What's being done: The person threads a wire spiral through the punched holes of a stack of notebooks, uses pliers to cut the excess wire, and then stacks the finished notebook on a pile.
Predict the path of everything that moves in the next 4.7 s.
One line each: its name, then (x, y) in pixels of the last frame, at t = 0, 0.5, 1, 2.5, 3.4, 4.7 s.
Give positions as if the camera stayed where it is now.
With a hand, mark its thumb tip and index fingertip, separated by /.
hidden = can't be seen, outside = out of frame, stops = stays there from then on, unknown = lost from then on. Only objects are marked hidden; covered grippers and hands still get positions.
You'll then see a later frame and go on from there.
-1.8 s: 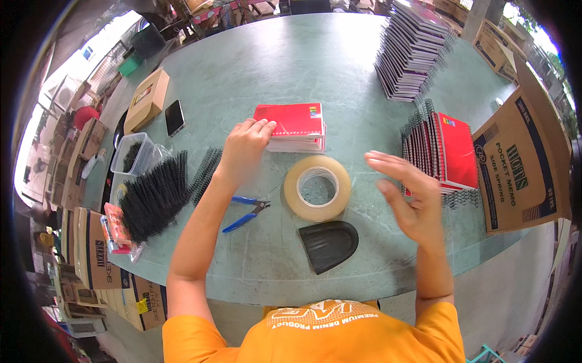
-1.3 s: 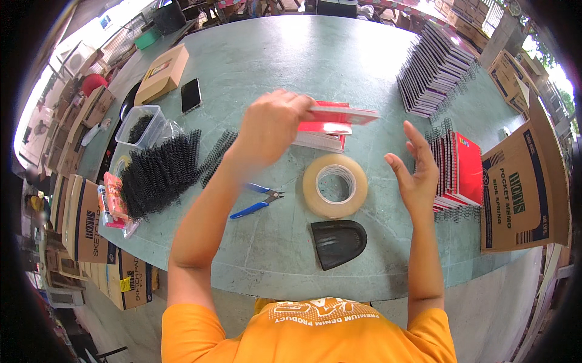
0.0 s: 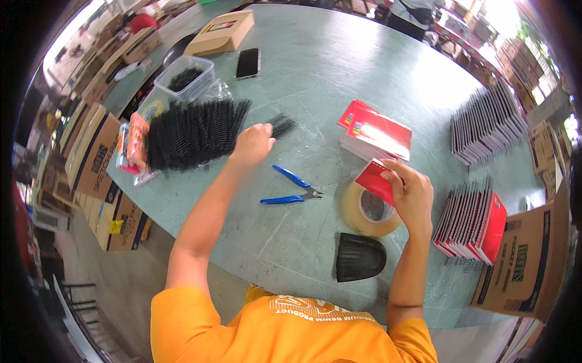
red pocket notebook: (378, 181) (394, 179) (395, 181) (394, 191) (385, 178) (386, 185)
black wire spiral: (266, 133) (291, 129) (333, 155) (348, 163) (333, 143) (341, 157)
black rubber pad: (360, 257) (360, 257) (360, 257) (360, 257) (364, 249) (339, 254)
left hand: (272, 143)/(264, 137) (298, 140)/(303, 124) (354, 168)/(358, 157) (357, 170)/(350, 162) (360, 235)/(373, 215) (322, 188)/(333, 165)
right hand: (385, 173)/(386, 168) (380, 171)/(380, 167) (382, 174)/(379, 165) (363, 173)/(369, 169) (389, 183)/(392, 173) (370, 179)/(376, 176)

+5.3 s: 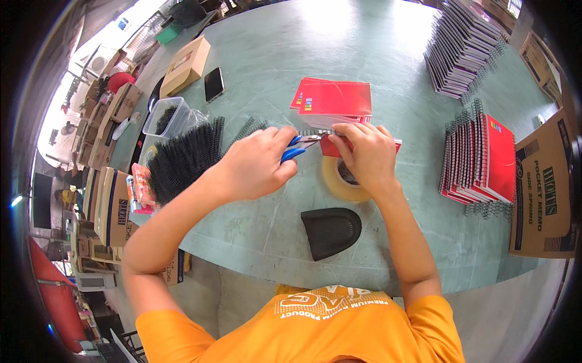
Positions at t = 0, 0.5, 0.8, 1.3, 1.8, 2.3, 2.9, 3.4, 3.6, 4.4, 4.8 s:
black wire spiral: (298, 134) (308, 134) (314, 133) (289, 141) (289, 142) (287, 135) (285, 127) (291, 121) (299, 125) (334, 142) (334, 139)
blue-handled cutting pliers: (298, 145) (311, 140) (312, 139) (286, 175) (285, 185) stops
black rubber pad: (331, 231) (331, 231) (331, 231) (331, 231) (334, 236) (295, 133) (324, 164) (338, 163) (342, 143) (345, 226) (345, 226)
left hand: (284, 163)/(287, 142) (295, 154)/(293, 135) (291, 153)/(287, 139) (284, 198)/(276, 181) (332, 236)/(337, 210) (302, 146)/(308, 117) (319, 137)/(322, 122) (334, 135)/(340, 121) (336, 126)/(340, 112) (360, 185)/(364, 170) (362, 150)/(373, 142)
right hand: (331, 138)/(338, 133) (330, 142)/(337, 138) (329, 143)/(338, 138) (324, 145)/(330, 139) (331, 147)/(332, 139) (358, 155)/(357, 142) (355, 152)/(355, 140) (353, 157)/(352, 141) (355, 155)/(351, 139) (354, 154)/(351, 138) (364, 158)/(361, 150)

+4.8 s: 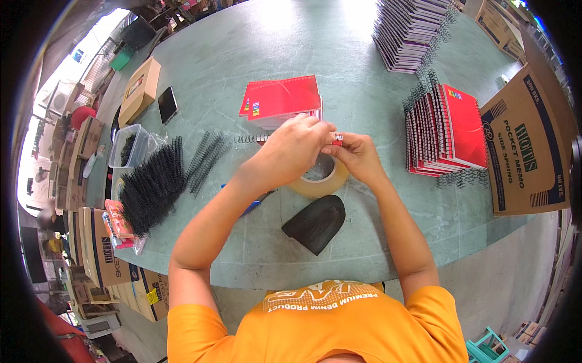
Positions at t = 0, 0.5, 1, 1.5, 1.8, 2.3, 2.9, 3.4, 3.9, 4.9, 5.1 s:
red pocket notebook: (302, 142) (296, 143) (291, 142) (294, 131) (431, 136) (464, 122) stops
red pocket notebook: (284, 97) (284, 97) (284, 97) (284, 97) (284, 97) (284, 97) (284, 97) (295, 104) (294, 142) (308, 142) (307, 140)
black wire spiral: (286, 139) (285, 137) (282, 136) (299, 128) (431, 130) (447, 122) stops
black wire spiral: hidden hidden hidden hidden hidden hidden hidden hidden (209, 156) (241, 150) (244, 149)
left hand: (317, 144)/(327, 134) (336, 146)/(340, 135) (329, 144)/(332, 129) (277, 151)/(275, 142) (375, 119)/(377, 91) (407, 124)/(407, 103) (412, 124)/(410, 108) (274, 130)/(277, 115) (224, 158)/(220, 155) (278, 147)/(277, 130) (269, 145)/(271, 135)
right hand: (322, 151)/(318, 143) (327, 147)/(325, 145) (322, 146)/(318, 138) (336, 136)/(343, 124) (444, 145)/(486, 95) (440, 157)/(454, 123) (479, 134)/(486, 108) (379, 129)/(382, 102) (310, 132)/(321, 128) (307, 136)/(296, 129) (302, 135)/(294, 128)

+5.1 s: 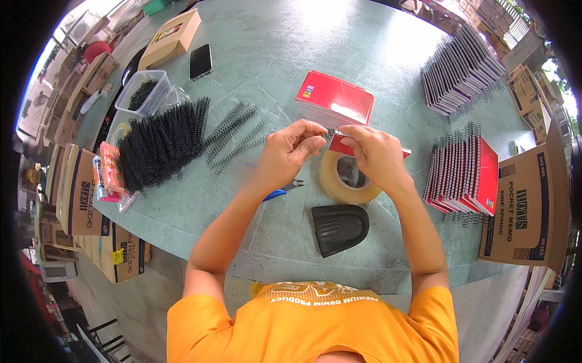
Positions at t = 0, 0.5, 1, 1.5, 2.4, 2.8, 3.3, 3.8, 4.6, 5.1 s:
black wire spiral: (291, 134) (287, 133) (286, 134) (294, 127) (310, 128) (317, 128) (324, 129) (314, 125) (317, 129) (314, 131)
black rubber pad: (339, 229) (339, 229) (339, 229) (336, 232) (344, 140) (346, 236) (342, 232) stops
left hand: (320, 139)/(322, 129) (330, 135)/(327, 133) (326, 135)/(322, 124) (334, 218)/(358, 194) (335, 139)/(347, 114) (351, 220)/(362, 203) (347, 141)/(347, 126) (347, 140)/(346, 127) (312, 165)/(313, 146) (351, 145)/(353, 130)
right hand: (351, 141)/(345, 130) (348, 139)/(346, 134) (342, 136)/(347, 125) (366, 142)/(367, 130) (371, 146)/(368, 139) (374, 149)/(370, 139) (360, 145)/(364, 134) (361, 144)/(367, 137) (365, 146)/(367, 136) (366, 145)/(368, 138)

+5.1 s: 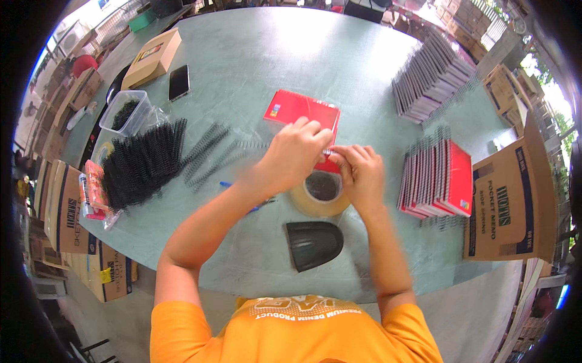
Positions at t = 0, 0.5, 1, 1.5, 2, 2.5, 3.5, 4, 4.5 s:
black wire spiral: (284, 148) (284, 148) (291, 153) (290, 149) (288, 143) (288, 149) (309, 150) (315, 151) (320, 151)
blue-handled cutting pliers: (251, 200) (251, 200) (254, 200) (250, 200) (250, 200) (252, 204) (312, 150) (413, 149) (323, 153)
black rubber pad: (315, 244) (315, 244) (315, 244) (321, 246) (306, 247) (302, 246) stops
left hand: (320, 159)/(321, 144) (317, 172)/(316, 158) (246, 218)/(249, 195) (311, 250)/(317, 223) (295, 239)/(304, 212) (231, 215)/(247, 193) (294, 161)/(280, 145) (372, 127)/(380, 105) (303, 161)/(289, 146)
right hand: (336, 159)/(337, 151) (333, 157)/(335, 152) (345, 165)/(350, 153) (343, 163)/(343, 156) (341, 163)/(340, 157) (324, 162)/(332, 155) (321, 162)/(326, 156) (323, 161)/(329, 156) (326, 161)/(332, 155)

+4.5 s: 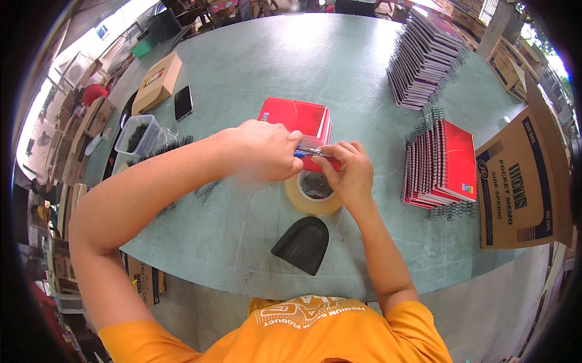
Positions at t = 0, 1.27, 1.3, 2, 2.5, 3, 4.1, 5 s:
red pocket notebook: (320, 162) (317, 163) (316, 162) (317, 162) (312, 164) (314, 164) (341, 170) (323, 175)
black wire spiral: (309, 151) hidden hidden (306, 154) (277, 158) (288, 155) (268, 155) (316, 168)
blue-handled cutting pliers: (304, 152) (308, 157) (306, 158) (302, 163) (264, 200) (235, 191) stops
black rubber pad: (302, 245) (302, 245) (302, 245) (302, 245) (302, 245) (302, 245) (313, 185) (319, 250)
left hand: (288, 162)/(276, 150) (271, 162)/(270, 158) (270, 163)/(267, 158) (271, 176)/(262, 170) (277, 193)/(266, 172) (290, 159)/(287, 153) (304, 164)/(315, 145) (314, 171)/(313, 152)
right hand: (315, 160)/(322, 153) (314, 162)/(319, 157) (312, 164)/(317, 158) (313, 162)/(319, 154) (314, 164)/(319, 157) (319, 160)/(321, 155) (337, 177)/(339, 159) (333, 177)/(330, 163)

